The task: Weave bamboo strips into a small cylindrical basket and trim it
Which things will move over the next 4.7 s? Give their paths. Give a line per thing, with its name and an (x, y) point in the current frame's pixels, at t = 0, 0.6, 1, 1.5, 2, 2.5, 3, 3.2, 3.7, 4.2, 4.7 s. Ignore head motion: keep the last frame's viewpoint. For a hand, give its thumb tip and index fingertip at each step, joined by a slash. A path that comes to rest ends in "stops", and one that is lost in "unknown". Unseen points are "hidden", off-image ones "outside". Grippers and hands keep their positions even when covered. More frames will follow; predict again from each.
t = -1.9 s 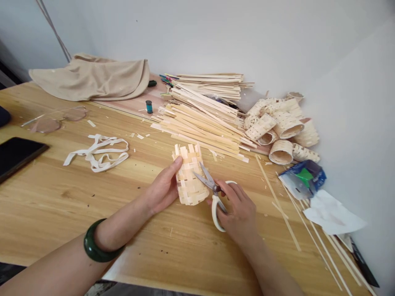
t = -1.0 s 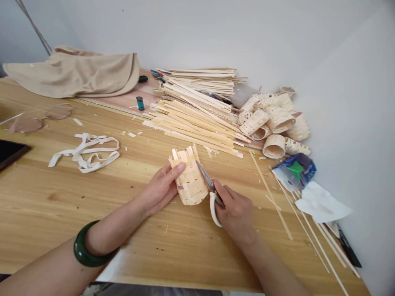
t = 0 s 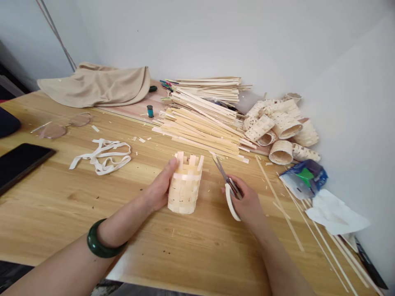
small woven bamboo basket: (185, 186) (193, 197) (159, 231) (144, 259) (145, 283) (150, 279) (154, 275) (157, 271) (159, 274) (159, 270) (163, 287)
white-handled scissors: (229, 187) (225, 195) (226, 226) (213, 271) outside (198, 288) (203, 281) (204, 273) (205, 274) (206, 271) (217, 271)
left hand: (181, 156)/(197, 166) (202, 213)/(202, 185) (169, 229)/(176, 205) (156, 290)/(148, 224) (157, 282)/(142, 244) (155, 280)/(142, 249) (155, 287)/(148, 247) (158, 283)/(152, 242) (160, 288)/(157, 246) (169, 282)/(157, 238) outside/(174, 251)
right hand: (221, 188)/(222, 179) (213, 200)/(210, 188) (216, 245)/(204, 223) outside/(190, 257) outside/(186, 273) outside/(175, 269) (188, 287)/(187, 270) (192, 278)/(191, 262) (195, 275)/(194, 261) (198, 271)/(198, 255) (199, 295)/(202, 261)

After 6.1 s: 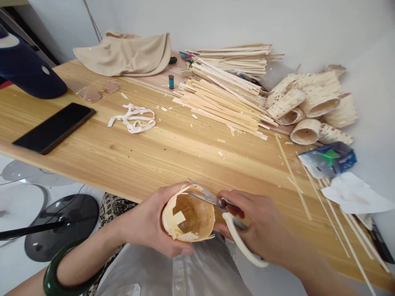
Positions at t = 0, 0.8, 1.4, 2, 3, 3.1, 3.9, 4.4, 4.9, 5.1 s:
small woven bamboo basket: (189, 214) (187, 212) (191, 206) (188, 207) (192, 207) (192, 198) (191, 200) (191, 212) (188, 210) (190, 201)
white-handled scissors: (228, 214) (229, 212) (230, 207) (233, 206) (233, 207) (236, 204) (241, 208) (231, 211) stops
left hand: (191, 252)/(200, 202) (187, 258)/(206, 190) (197, 229)/(199, 180) (193, 245)/(200, 184) (190, 250)/(200, 181) (198, 241)/(195, 175) (195, 228)/(201, 184) (187, 244)/(205, 198) (189, 246)/(200, 188) (198, 230)/(192, 177)
right hand: (213, 221)/(217, 207) (219, 213)/(225, 214) (214, 212)/(222, 201) (220, 212)/(228, 203) (219, 209)/(228, 208) (220, 206)/(228, 205) (225, 216)/(229, 203) (217, 215)/(229, 216) (221, 213)/(232, 217) (221, 210)/(233, 215)

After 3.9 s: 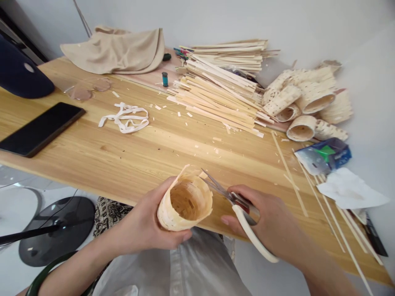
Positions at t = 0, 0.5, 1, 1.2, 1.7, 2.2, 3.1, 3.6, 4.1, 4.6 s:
small woven bamboo basket: (185, 201) (185, 214) (182, 212) (184, 203) (185, 209) (187, 220) (185, 215) (188, 223) (186, 210) (134, 179)
white-handled scissors: (237, 207) (226, 211) (228, 211) (229, 209) (226, 205) (224, 209) (226, 209) (224, 211) (234, 187) (273, 150)
left hand: (189, 230)/(195, 185) (181, 247)/(199, 199) (182, 250)/(195, 189) (192, 232)/(186, 178) (193, 235)/(195, 188) (186, 252)/(200, 196) (190, 240)/(193, 188) (192, 253)/(200, 201) (190, 245)/(197, 194) (132, 177)/(150, 164)
right hand: (221, 216)/(225, 203) (212, 216)/(224, 216) (216, 214)/(228, 217) (217, 211)/(228, 215) (214, 219)/(219, 200) (212, 212)/(213, 203) (216, 208)/(222, 209) (213, 216)/(213, 203) (222, 189)/(226, 186) (267, 147)/(264, 145)

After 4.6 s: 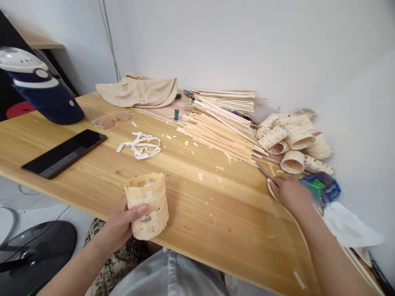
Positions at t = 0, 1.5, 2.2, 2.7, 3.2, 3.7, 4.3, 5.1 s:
small woven bamboo basket: (147, 206) (143, 209) (143, 204) (146, 208) (147, 208) (172, 240) (188, 187) (194, 194)
left hand: (150, 204)/(160, 190) (145, 212)/(156, 187) (151, 202)/(154, 182) (157, 221)/(159, 192) (153, 215)/(156, 188) (178, 251)/(183, 215) (194, 189)/(190, 169) (198, 198)/(198, 172)
right hand: (264, 177)/(261, 174) outside (209, 180)/(214, 168) outside (293, 223)/(288, 215) (212, 242)/(210, 205) (188, 200)/(202, 171) (188, 205)/(207, 165)

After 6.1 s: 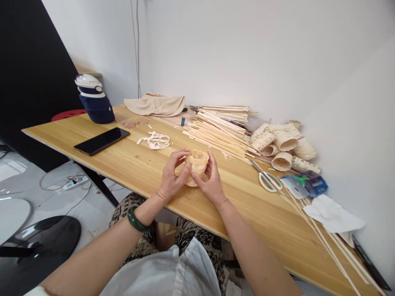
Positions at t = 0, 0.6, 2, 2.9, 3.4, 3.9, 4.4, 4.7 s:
small woven bamboo basket: (195, 167) (196, 167) (194, 169) (187, 167) (185, 219) (183, 222) (185, 228) (185, 232)
white-handled scissors: (266, 178) (266, 178) (266, 178) (262, 175) (266, 177) (234, 244) (221, 256) (222, 259)
left hand: (189, 163)/(190, 156) (190, 165)/(193, 156) (192, 157)/(200, 163) (189, 161)/(194, 162) (194, 218)/(196, 209) (195, 237)/(182, 202) (192, 243)/(184, 206) (192, 248)/(183, 208)
right hand: (190, 174)/(206, 150) (191, 172)/(207, 149) (198, 168)/(202, 150) (261, 181)/(265, 179) (259, 179)/(259, 173) (220, 246)/(221, 227) (211, 260)/(208, 237) (213, 261)/(207, 237)

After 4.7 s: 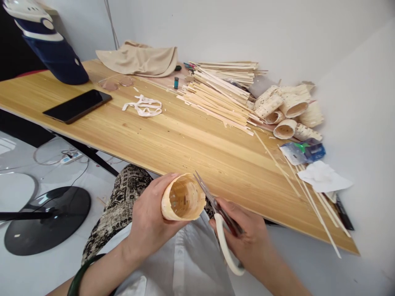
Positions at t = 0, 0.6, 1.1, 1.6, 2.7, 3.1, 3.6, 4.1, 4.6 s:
small woven bamboo basket: (183, 197) (182, 195) (189, 207) (188, 209) (192, 220) (192, 224) (191, 229) (185, 205) (185, 203)
white-handled scissors: (220, 218) (225, 214) (226, 214) (226, 217) (231, 222) (228, 225) (229, 228) (239, 212) (229, 218)
left hand: (191, 210)/(180, 175) (190, 206)/(181, 176) (195, 220)/(189, 185) (194, 223)/(190, 188) (194, 244)/(201, 196) (194, 249)/(201, 200) (193, 253)/(200, 206) (193, 226)/(188, 181) (192, 217)/(186, 181)
right hand: (212, 220)/(205, 201) (216, 222)/(216, 201) (217, 223)/(214, 201) (219, 222)/(215, 204) (219, 239)/(217, 209) (218, 238)/(215, 210) (222, 232)/(216, 213) (224, 217)/(223, 199) (212, 228)/(213, 205)

